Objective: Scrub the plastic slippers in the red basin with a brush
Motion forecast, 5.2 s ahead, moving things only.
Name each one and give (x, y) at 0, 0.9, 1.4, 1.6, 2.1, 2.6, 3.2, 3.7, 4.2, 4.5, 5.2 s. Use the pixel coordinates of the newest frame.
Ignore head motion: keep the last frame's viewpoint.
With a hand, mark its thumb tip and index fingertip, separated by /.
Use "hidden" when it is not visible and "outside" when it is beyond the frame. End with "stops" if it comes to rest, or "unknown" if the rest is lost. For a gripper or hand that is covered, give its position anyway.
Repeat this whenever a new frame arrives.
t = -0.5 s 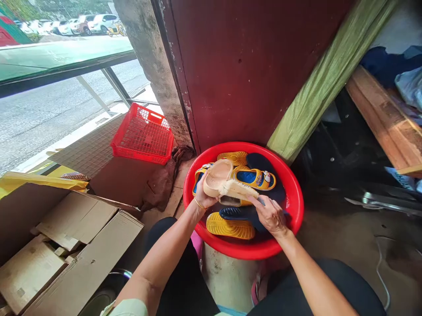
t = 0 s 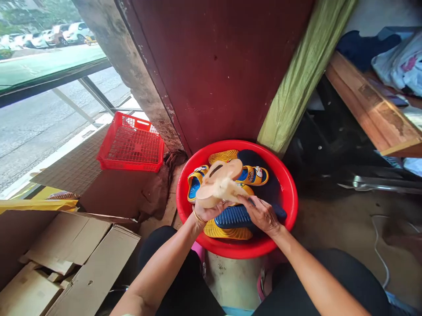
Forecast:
scrubbing brush with pale bristles: (236, 191) (258, 171) (235, 176) (240, 174) (243, 178) (244, 175) (214, 196) (217, 200) (219, 199) (246, 176) (233, 193)
beige plastic slipper: (218, 183) (251, 206) (274, 209) stops
yellow clog with green cartoon charm: hidden (224, 194) (224, 188) (225, 183) (224, 178) (219, 176) (230, 194) (230, 193) (229, 191) (228, 190) (236, 194)
left hand: (211, 183)/(222, 179) (251, 210)/(249, 199) (221, 182)/(220, 179) (223, 184)/(220, 179) (226, 188)/(220, 190) (220, 179)/(214, 180) (215, 190)/(221, 190) unknown
right hand: (249, 206)/(238, 196) (264, 197)/(261, 181) (247, 196)/(241, 181) (247, 193)/(242, 179) (249, 197)/(244, 183) (251, 195)/(247, 181) (236, 210)/(225, 197) (236, 216)/(225, 202) (237, 214)/(228, 199) (250, 200)/(247, 185) (248, 212)/(239, 198)

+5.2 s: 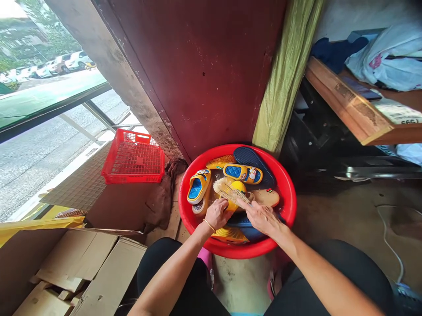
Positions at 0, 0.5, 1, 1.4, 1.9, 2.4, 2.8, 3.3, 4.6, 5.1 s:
scrubbing brush with pale bristles: (232, 194) (229, 196) (232, 199) (247, 177) (240, 182) (251, 179) (236, 178) (237, 189) (242, 180) (237, 180)
yellow clog with green cartoon charm: (234, 194) (238, 192) (238, 196) (235, 195) (228, 193) (231, 192) (229, 192) (235, 214) hidden (223, 202)
left hand: (235, 213)/(230, 214) (231, 214)/(234, 217) (234, 207)/(231, 207) (234, 190)/(231, 197) (239, 209)/(240, 212) (235, 200)/(235, 205) (223, 190)/(222, 192) (239, 204)/(231, 204) unknown
right hand: (248, 211)/(239, 198) (245, 212)/(236, 198) (247, 214)/(238, 201) (258, 196)/(253, 181) (254, 201)/(247, 187) (258, 195)/(252, 182) (250, 199)/(244, 184) (251, 206)/(242, 194) (245, 201)/(240, 189) (245, 202)/(240, 188)

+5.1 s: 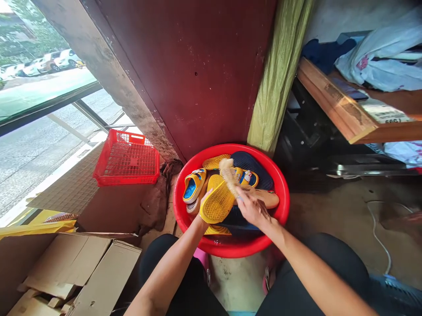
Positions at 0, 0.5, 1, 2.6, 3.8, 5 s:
scrubbing brush with pale bristles: (231, 180) (246, 174) (255, 163) (247, 178) (236, 181) (228, 176)
yellow clog with green cartoon charm: (218, 202) (223, 203) (243, 195) (236, 193) stops
yellow clog with green cartoon charm: (215, 183) (215, 183) (215, 183) (210, 178) (219, 198) (216, 196)
left hand: (212, 190)/(222, 193) (217, 185)/(226, 190) (236, 200)/(230, 185) (212, 186)/(200, 169) (218, 199)/(220, 189) (209, 189)/(224, 193)
right hand: (239, 202)/(234, 188) (252, 193)/(248, 181) (259, 187)/(258, 171) (253, 198)/(249, 183) (244, 197)/(238, 188) (237, 198)/(230, 186)

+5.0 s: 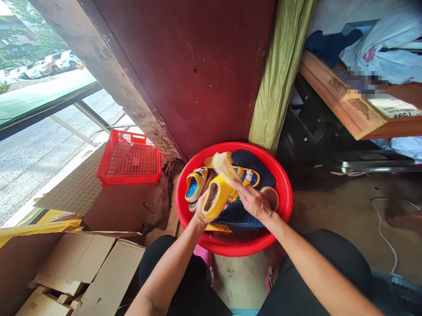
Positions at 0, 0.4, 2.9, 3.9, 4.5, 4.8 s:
scrubbing brush with pale bristles: (230, 175) (222, 186) (226, 202) (228, 209) (231, 204) (241, 187)
yellow clog with green cartoon charm: (218, 195) (211, 188) (216, 183) (210, 180) (212, 177) (212, 181)
left hand: (211, 187)/(226, 191) (203, 184)/(214, 183) (208, 180)/(212, 178) (209, 180)/(206, 175) (209, 180)/(206, 172) (202, 178)/(207, 175)
right hand: (240, 196)/(232, 184) (237, 204)/(228, 192) (231, 211)/(225, 201) (246, 220)/(232, 214) (250, 217)/(236, 208) (260, 203)/(250, 191)

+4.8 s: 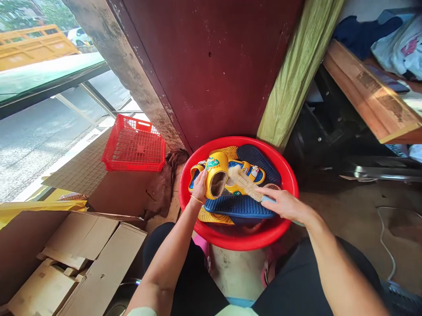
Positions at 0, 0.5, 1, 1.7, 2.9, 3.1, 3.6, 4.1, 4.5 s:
scrubbing brush with pale bristles: (247, 183) (239, 177) (238, 176) (244, 184) (235, 177) (244, 172) (234, 187) (245, 174) (238, 174)
yellow clog with green cartoon charm: (216, 175) (234, 198) (231, 194) (231, 194) hidden hidden hidden hidden hidden
yellow slipper with blue insole: (196, 176) (196, 176) (200, 173) (233, 181) (228, 182) (227, 182) (220, 194) (225, 183) (221, 179)
left hand: (207, 171)/(212, 169) (230, 183)/(231, 184) (206, 187)/(197, 176) (224, 193)/(222, 182) unknown
right hand: (265, 201)/(255, 189) (249, 197)/(243, 184) (246, 193)/(242, 183) (245, 189)/(244, 181) (243, 196)/(238, 184) (249, 185)/(246, 177) (244, 203)/(235, 193) (248, 192)/(243, 180) (245, 193)/(240, 182)

